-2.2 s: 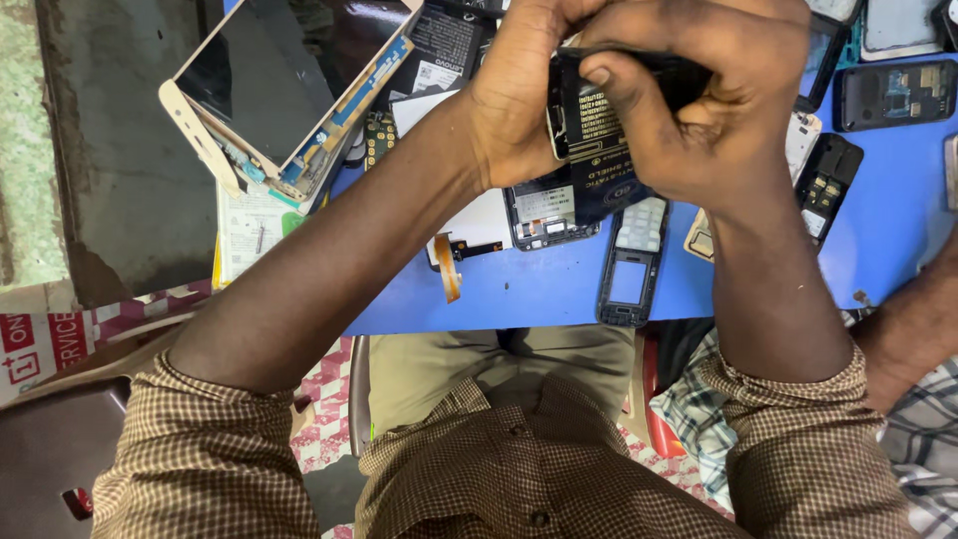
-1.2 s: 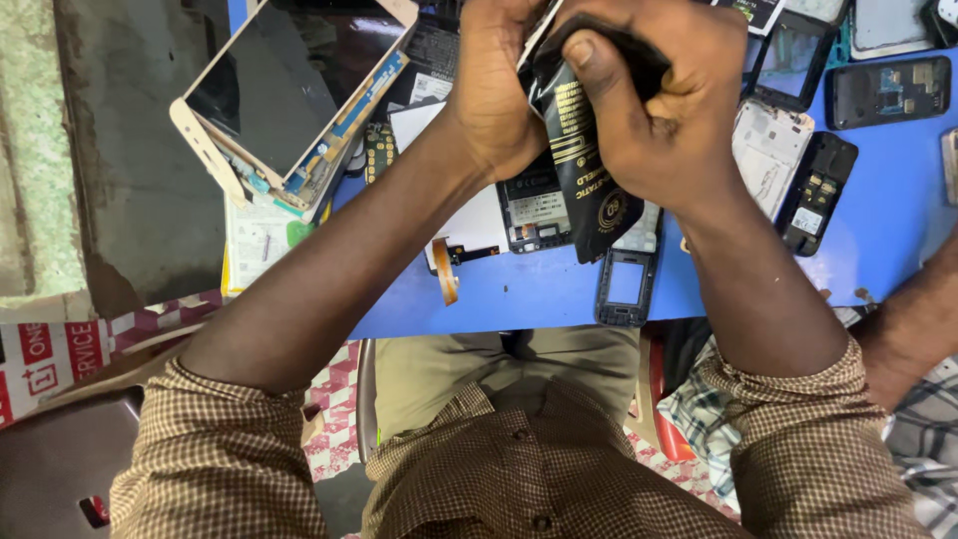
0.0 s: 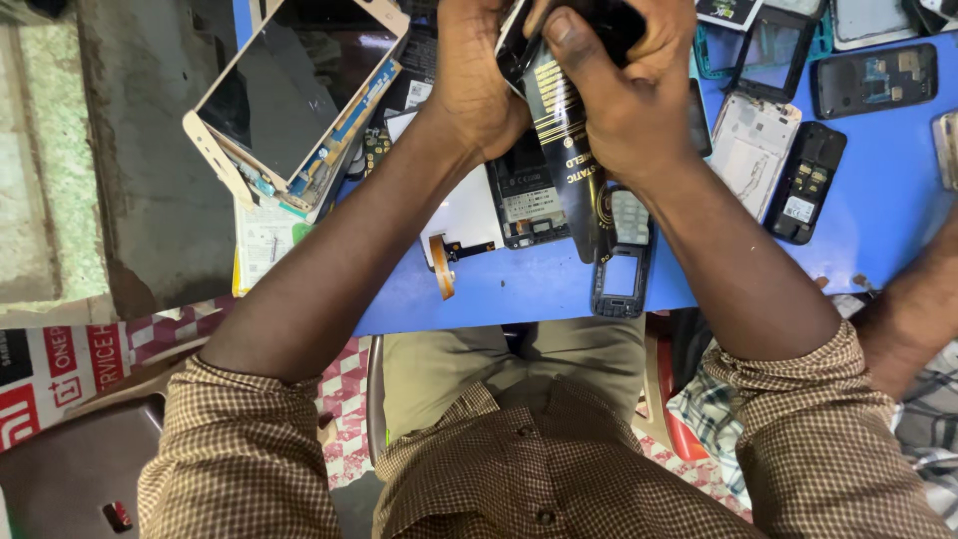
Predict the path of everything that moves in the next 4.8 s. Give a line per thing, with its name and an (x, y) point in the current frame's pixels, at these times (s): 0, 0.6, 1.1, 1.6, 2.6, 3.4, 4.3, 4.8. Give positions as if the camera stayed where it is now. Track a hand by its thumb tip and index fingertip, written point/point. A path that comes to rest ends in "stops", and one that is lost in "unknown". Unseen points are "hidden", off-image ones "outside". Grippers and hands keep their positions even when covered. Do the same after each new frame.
silver-edged smartphone frame: (527, 33) outside outside outside (662, 19) outside outside outside
black sheet with gold lettering: (569, 127) (574, 126) (664, 73) (854, 106) (866, 94) (695, 94) (613, 113) (605, 124)
left hand: outside/(531, 16) outside outside (558, 31)/outside (579, 155)/outside outside outside outside
right hand: (547, 17)/(546, 38) (554, 28)/(539, 24) outside outside/(865, 25) outside/(871, 33) outside (589, 33)/(604, 22) (581, 57)/(592, 43)

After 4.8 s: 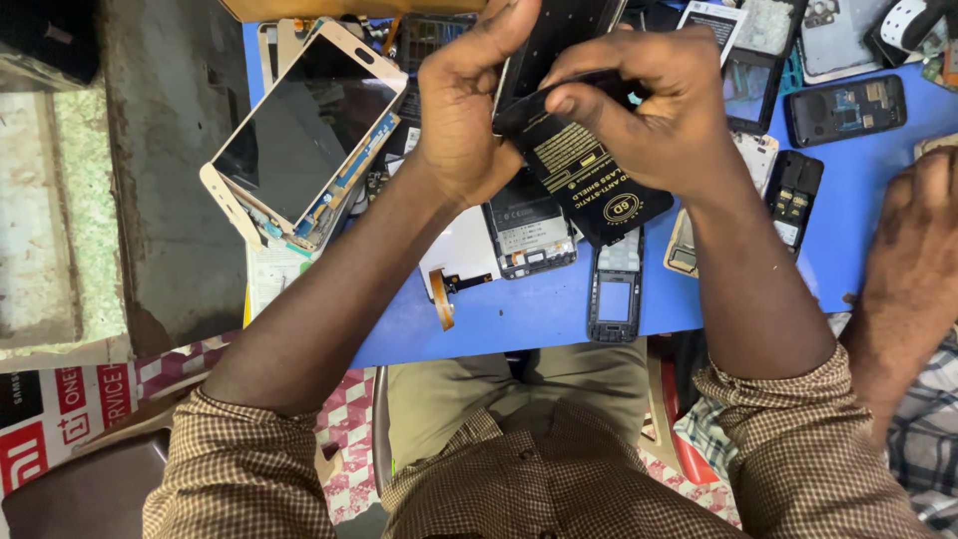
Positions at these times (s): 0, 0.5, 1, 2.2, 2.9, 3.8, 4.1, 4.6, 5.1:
silver-edged smartphone frame: (557, 33) (551, 35) (541, 35) (544, 38) (545, 37) (551, 42) (556, 42) (568, 44) (557, 90)
black sheet with gold lettering: (581, 157) (598, 146) (608, 168) (600, 149) (603, 152) (586, 161) (585, 165) (581, 171) (583, 199)
left hand: (510, 3)/(551, 4) (487, 1)/(537, 17) outside/(571, 9) (497, 11)/(539, 19) (499, 15)/(545, 14) (512, 20)/(551, 15) (521, 25)/(559, 22) (534, 27)/(580, 36) (565, 41)/(602, 63)
right hand: (555, 100)/(565, 86) (586, 83)/(596, 73) (565, 126)/(574, 107) (569, 87)/(579, 73) (569, 94)/(581, 81) (552, 86)/(564, 78) (554, 90)/(558, 81) (552, 100)/(556, 95) (539, 163)/(545, 139)

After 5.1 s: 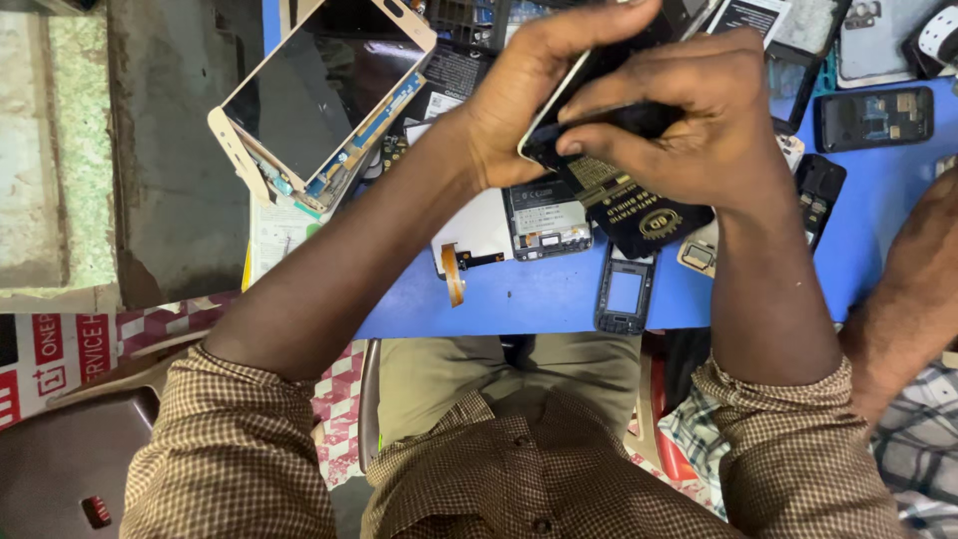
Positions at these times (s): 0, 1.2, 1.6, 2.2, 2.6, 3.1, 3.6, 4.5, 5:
silver-edged smartphone frame: (606, 63) (579, 95) (552, 152) (544, 165) (549, 159) (561, 116) (560, 98) (559, 68) (547, 52)
black sheet with gold lettering: (621, 183) hidden hidden hidden hidden (586, 188) (584, 169) (591, 164) (584, 160)
dark keypad phone front housing: (626, 277) (626, 277) (626, 277) (626, 277) (626, 277) (617, 317) stops
left hand: (623, 8)/(657, 38) (642, 20)/(653, 82) (649, 22)/(678, 82) (659, 23)/(647, 103) (655, 26)/(661, 99) outside/(646, 57) outside/(619, 41) (575, 1)/(553, 58) outside/(557, 34)
right hand: (578, 140)/(588, 114) (594, 127)/(561, 130) (588, 136)/(551, 127) (559, 167)/(537, 134) (586, 144)/(545, 124) (568, 99)/(564, 103) (555, 85)/(563, 83) (557, 69)/(564, 61) (558, 68)/(561, 69)

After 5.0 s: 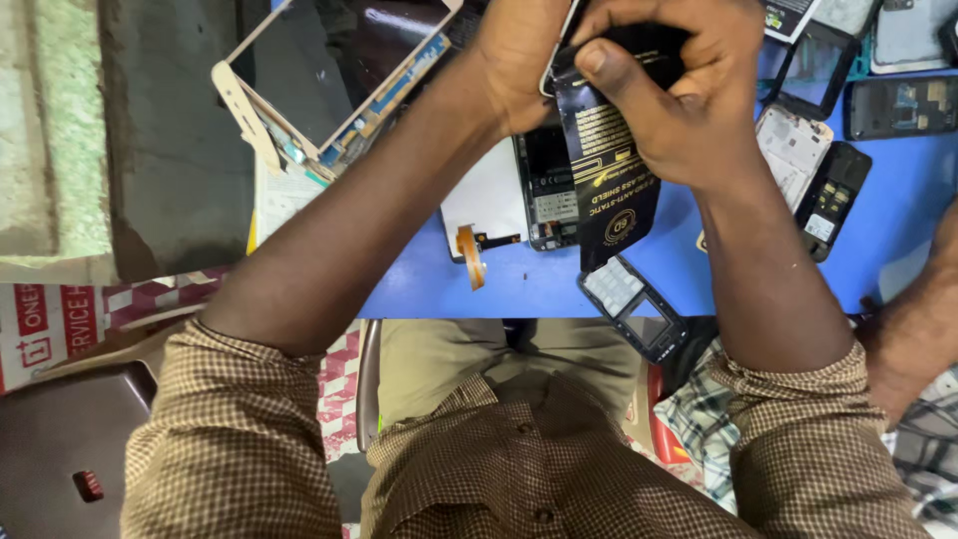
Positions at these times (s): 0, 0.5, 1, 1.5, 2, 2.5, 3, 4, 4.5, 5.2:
silver-edged smartphone frame: (569, 37) (573, 50) (571, 62) (558, 97) (554, 116) (556, 115) (554, 117) (558, 120) (555, 121) (551, 125)
left hand: outside/(581, 19) outside/(612, 13) outside/(631, 27) outside/(630, 42) (634, 12)/(653, 55) (635, 5)/(643, 57) (626, 5)/(628, 50) (625, 9)/(641, 64) (623, 12)/(630, 70) (623, 33)/(631, 77)
right hand: (589, 50)/(591, 52) (582, 58)/(590, 68) (580, 77)/(579, 77) (577, 79)/(576, 84) (572, 84)/(570, 94) (573, 79)/(570, 92) (574, 78)/(577, 88) (569, 76)/(578, 86) (577, 76)/(581, 88) (576, 93)/(581, 96)

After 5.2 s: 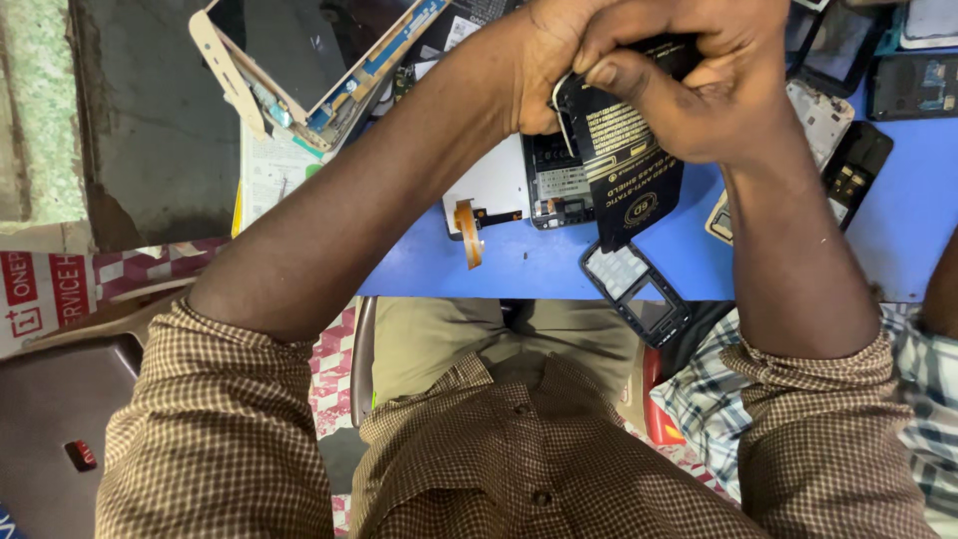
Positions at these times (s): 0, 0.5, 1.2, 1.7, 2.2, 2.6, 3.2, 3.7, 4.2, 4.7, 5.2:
silver-edged smartphone frame: (566, 97) (566, 97) (580, 83) (615, 29) outside outside outside outside outside outside outside
black sheet with gold lettering: (626, 142) (629, 141) (645, 129) (702, 109) (688, 102) (664, 113) (691, 108) (667, 127) (656, 134) (656, 138) (676, 120)
left hand: outside/(655, 45) (644, 15)/(644, 45) (642, 40)/(637, 42) outside outside outside outside outside outside outside outside
right hand: (596, 61)/(602, 65) (599, 64)/(607, 66) (620, 42)/(628, 37) outside (696, 33)/(709, 5) (658, 37)/(667, 14) (656, 38)/outside (623, 48)/(642, 23) (623, 54)/(638, 31) (622, 67)/(635, 41) (630, 48)/(648, 6)

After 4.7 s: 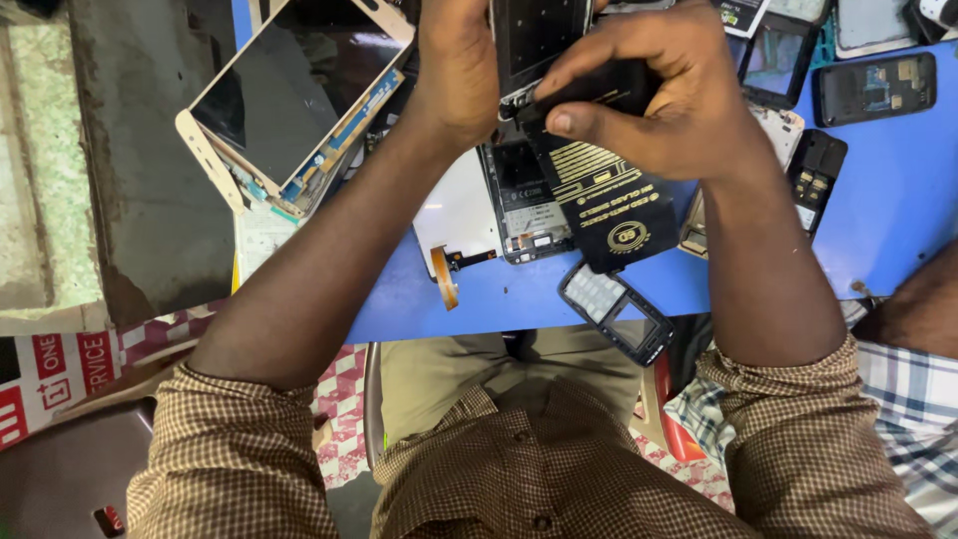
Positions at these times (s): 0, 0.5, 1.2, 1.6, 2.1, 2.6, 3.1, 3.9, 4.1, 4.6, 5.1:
silver-edged smartphone frame: (536, 33) (516, 4) outside outside outside outside outside outside outside outside (547, 10)
black sheet with gold lettering: (602, 172) (616, 156) (594, 182) (651, 179) (669, 173) (721, 103) (688, 99) (672, 61) (681, 87) (638, 124) (627, 136)
right hand: (561, 113)/(569, 89) (565, 97)/(573, 61) (532, 111)/(533, 84) (573, 131)/(583, 97) (600, 115)/(591, 95) (656, 40)/outside (652, 40)/(675, 15) (666, 11)/outside (661, 33)/outside (599, 85)/(606, 52) (587, 107)/(581, 86)

